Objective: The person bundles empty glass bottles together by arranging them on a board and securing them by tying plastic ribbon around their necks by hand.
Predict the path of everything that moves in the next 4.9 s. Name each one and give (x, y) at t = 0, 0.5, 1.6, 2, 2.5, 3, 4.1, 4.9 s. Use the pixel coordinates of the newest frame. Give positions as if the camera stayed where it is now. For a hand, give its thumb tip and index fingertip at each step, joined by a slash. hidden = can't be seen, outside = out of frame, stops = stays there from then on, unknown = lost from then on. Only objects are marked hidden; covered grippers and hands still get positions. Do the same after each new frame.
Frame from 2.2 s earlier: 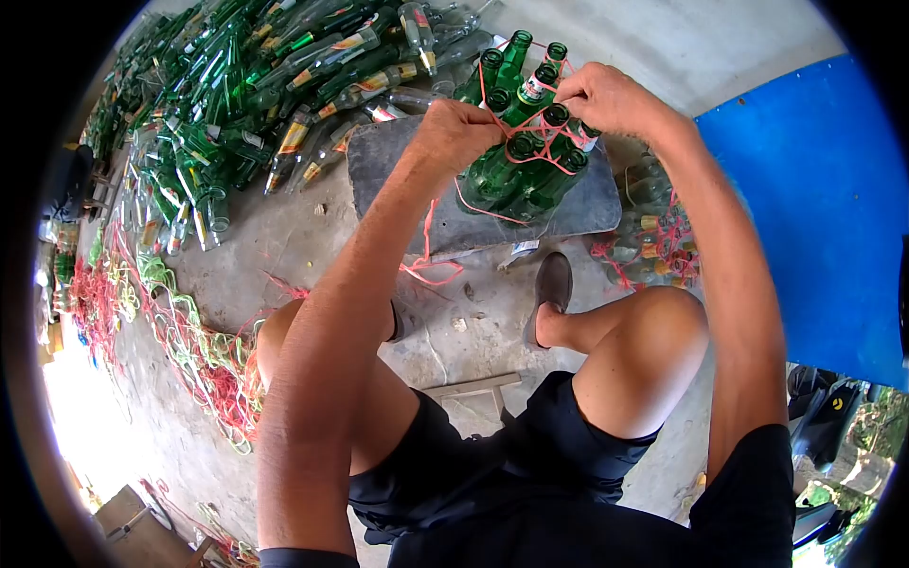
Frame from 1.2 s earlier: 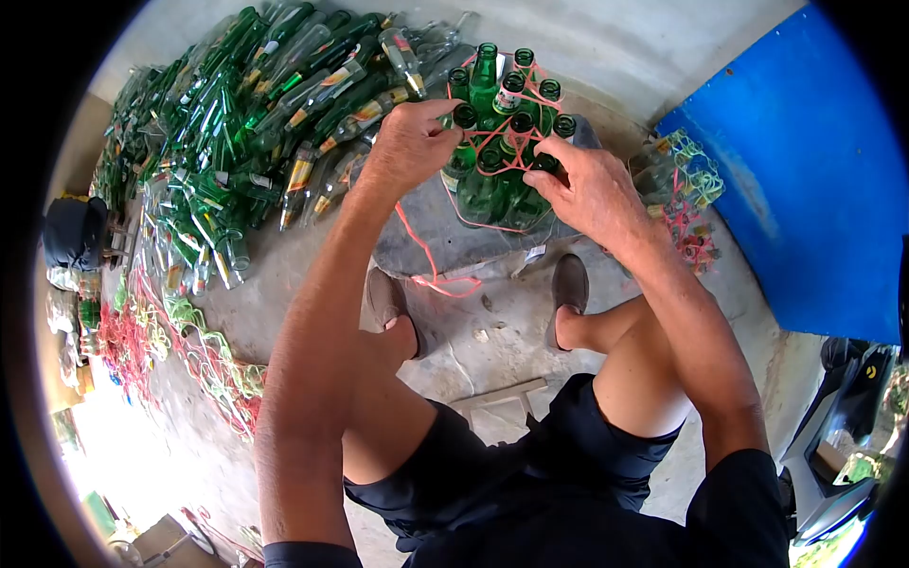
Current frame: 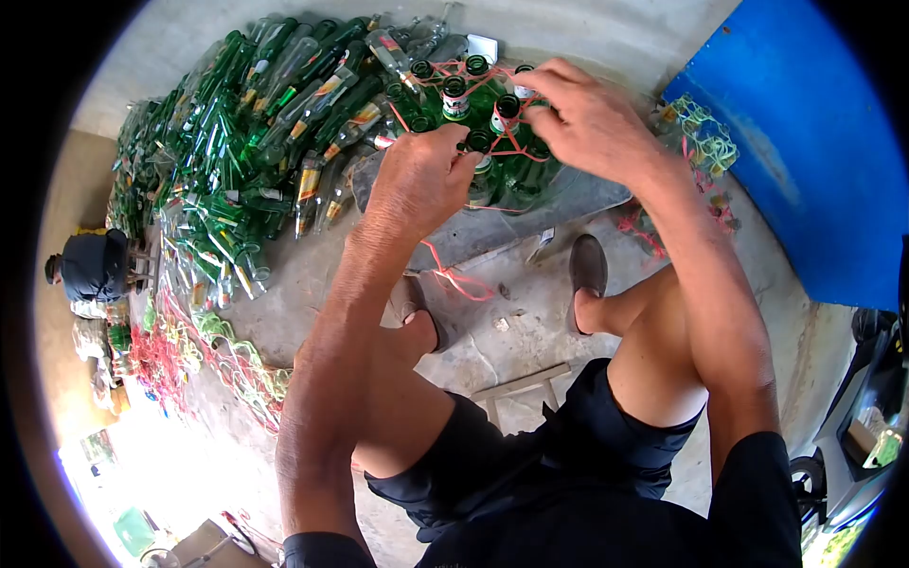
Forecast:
bundle of green glass bottles: (480, 131) (480, 134) (480, 136) (478, 140) (475, 139) (463, 141) (468, 140) (475, 131)
pink-red plastic ribbon: (483, 145) (482, 150) (427, 220) (440, 239) (447, 154) (444, 148) (448, 142) (459, 126)
left hand: (474, 155)/(469, 137) (473, 155)/(465, 145) (453, 120)/(448, 121) (451, 143)/(452, 144) (443, 161)/(444, 162) (448, 154)/(448, 158) (443, 146)/(449, 162) (445, 138)/(456, 147)
right hand: (535, 120)/(522, 84) (512, 154)/(503, 99) (515, 148)/(496, 107) (512, 155)/(502, 107) (508, 154)/(495, 104) (484, 149)/(463, 115) (472, 116)/(462, 130) (484, 80)/(493, 67)

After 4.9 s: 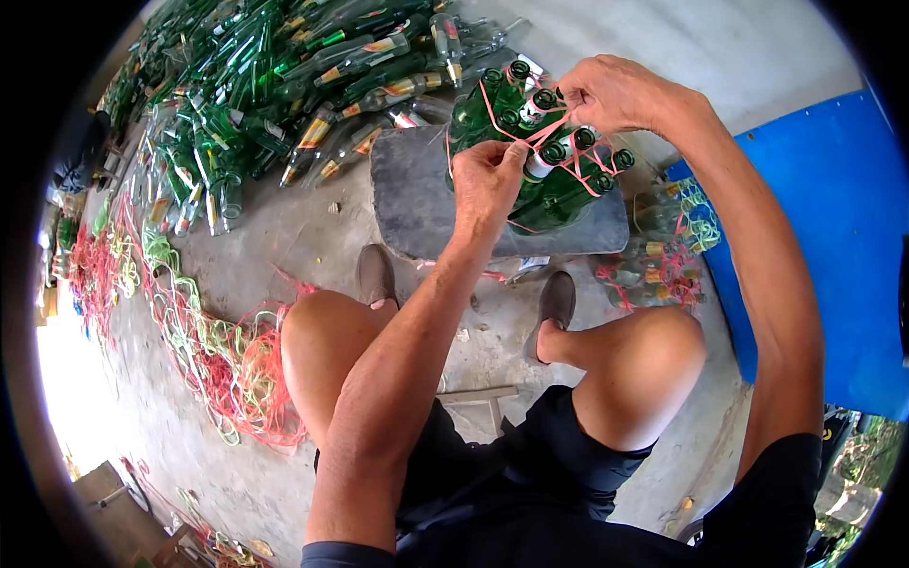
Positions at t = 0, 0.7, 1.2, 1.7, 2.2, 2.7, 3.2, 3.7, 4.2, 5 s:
pink-red plastic ribbon: (540, 138) (534, 137) (533, 136) (532, 140) (527, 143) (528, 144) (532, 137) (500, 134) (475, 133) (486, 133)
left hand: (524, 142)/(524, 154) (521, 144)/(522, 155) (524, 145)/(527, 154) (527, 144)/(531, 155) (517, 151)/(516, 154) (511, 146)/(508, 146) (512, 127)/(498, 127) (526, 104)/(511, 95) (517, 106)/(508, 97) (487, 113)/(478, 113)
right hand: (582, 110)/(593, 103) (563, 86)/(568, 86) (558, 82)/(555, 82) (546, 85)/(541, 86) (545, 89)/(539, 89) (546, 168)/(564, 151) (545, 165)/(558, 152) (547, 167)/(557, 152) (544, 167)/(554, 152) (559, 179)/(571, 155)

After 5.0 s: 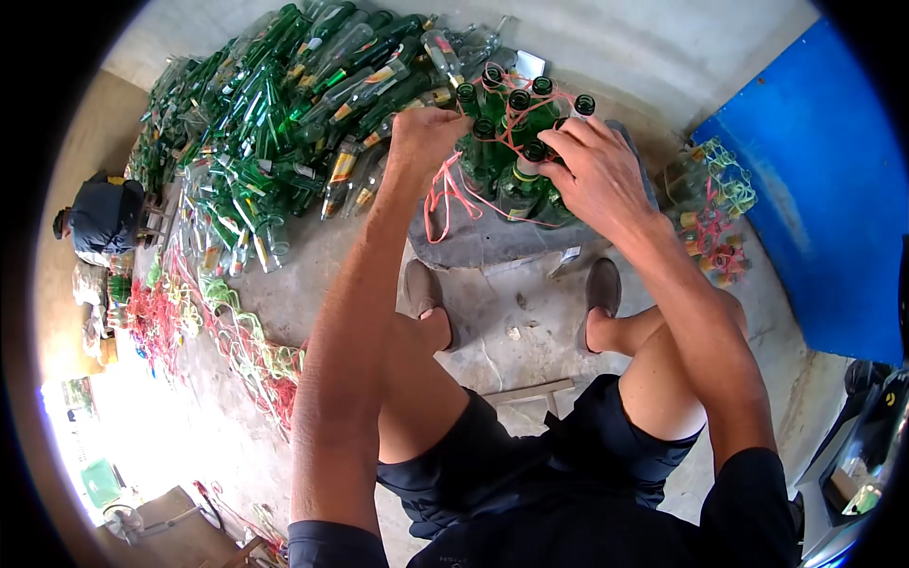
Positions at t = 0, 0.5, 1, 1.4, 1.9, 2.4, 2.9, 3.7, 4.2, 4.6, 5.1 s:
pink-red plastic ribbon: (476, 142) (498, 138) (506, 153) (511, 155) (505, 157) (494, 153) (496, 148) (509, 139) stops
left hand: (470, 124)/(464, 125) (468, 125)/(468, 127) (499, 164)/(497, 162) (509, 164)/(506, 161) (503, 164)/(501, 163) (494, 155)/(490, 165) (498, 148)/(496, 166) (497, 150)/(498, 154) (499, 148)/(506, 154) stops
right hand: (545, 171)/(551, 145) (577, 179)/(592, 160) (612, 149)/(610, 125) (620, 126)/(609, 103) (540, 129)/(515, 131) (540, 140)/(501, 156) (538, 132)/(525, 135) (532, 98)/(540, 92) (533, 88)/(539, 87) (525, 88)/(535, 89) (521, 86)/(529, 92)

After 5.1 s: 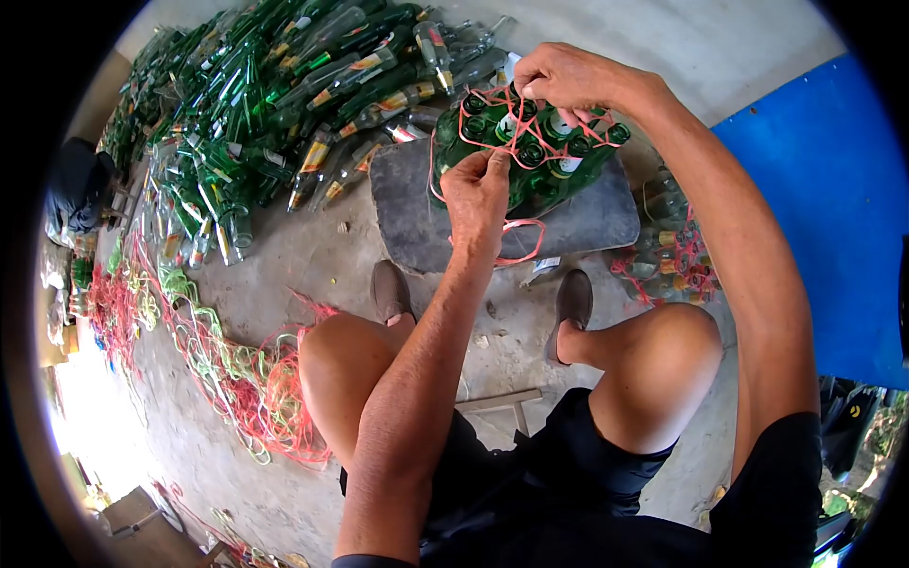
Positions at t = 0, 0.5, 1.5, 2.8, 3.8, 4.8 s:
pink-red plastic ribbon: (517, 139) (512, 144) (505, 152) (474, 147) (487, 148) (506, 151)
left hand: (505, 153)/(510, 158) (506, 155)/(508, 156) (489, 159)/(488, 154) (474, 116)/(464, 112) (456, 129)/(451, 132) (463, 155)/(457, 152)
right hand: (533, 90)/(540, 98) (531, 95)/(530, 101) (524, 176)/(535, 150) (527, 181)/(538, 158) (572, 170)/(577, 147) (615, 134)/(624, 128)

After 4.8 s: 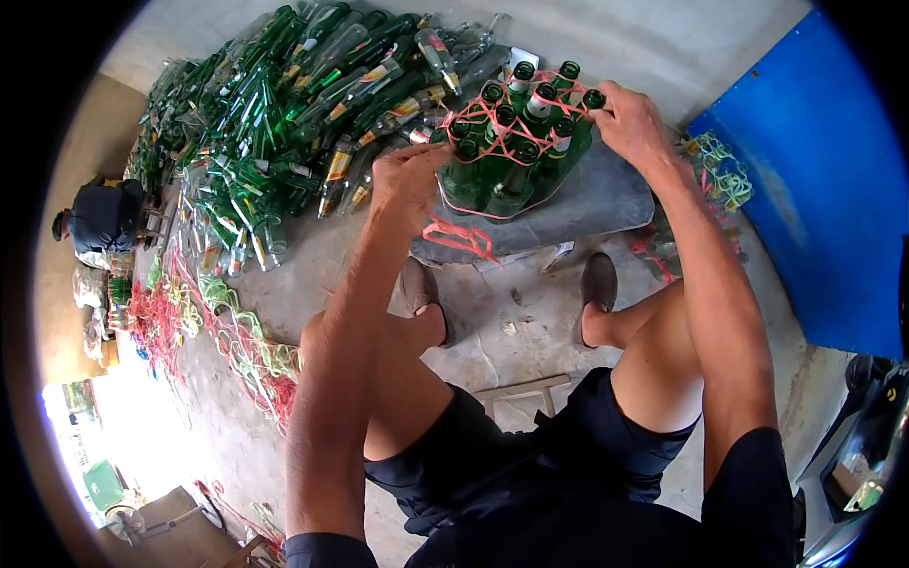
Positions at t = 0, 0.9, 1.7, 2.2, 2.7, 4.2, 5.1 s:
bundle of green glass bottles: (514, 142) (495, 140) (485, 143) (483, 142) (473, 146) stops
pink-red plastic ribbon: (490, 139) (465, 153) (442, 143) (439, 143) (443, 146) stops
left hand: (450, 148)/(447, 146) (468, 161)/(469, 165) (441, 150)/(448, 156) (437, 151)/(439, 155) (439, 149)/(442, 155) (443, 152)/(446, 157) (444, 157)/(448, 158)
right hand: (598, 110)/(606, 103) (484, 135)/(485, 128) (453, 120)/(455, 110) (447, 121)/(454, 112) (463, 124)/(454, 126) (487, 129)/(465, 134) (479, 128)/(458, 137)

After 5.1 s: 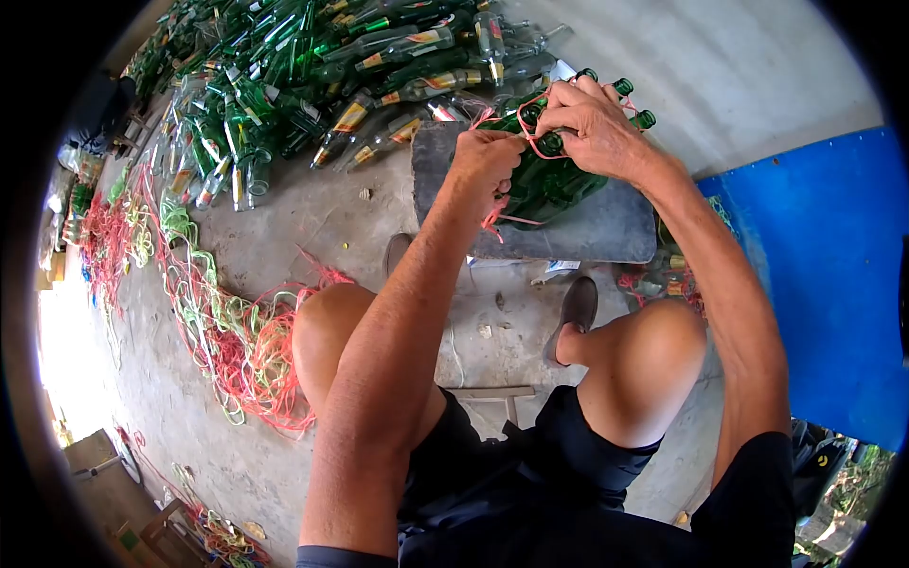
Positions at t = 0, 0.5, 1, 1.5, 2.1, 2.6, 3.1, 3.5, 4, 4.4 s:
pink-red plastic ribbon: (530, 138) (538, 135) (537, 135) (538, 134) (540, 129) (543, 132) (544, 130) (551, 129) (562, 125) (560, 123)
left hand: (522, 147)/(525, 150) (529, 129)/(524, 141) stops
right hand: (570, 134)/(545, 134) (570, 129)/(564, 126) (567, 131)/(552, 129) (567, 127)/(572, 125) (555, 112)/(559, 111) (568, 123)/(567, 118) (557, 120)/(576, 128) (571, 123)/(608, 119) (600, 107)/(609, 107) (589, 105)/(590, 112)

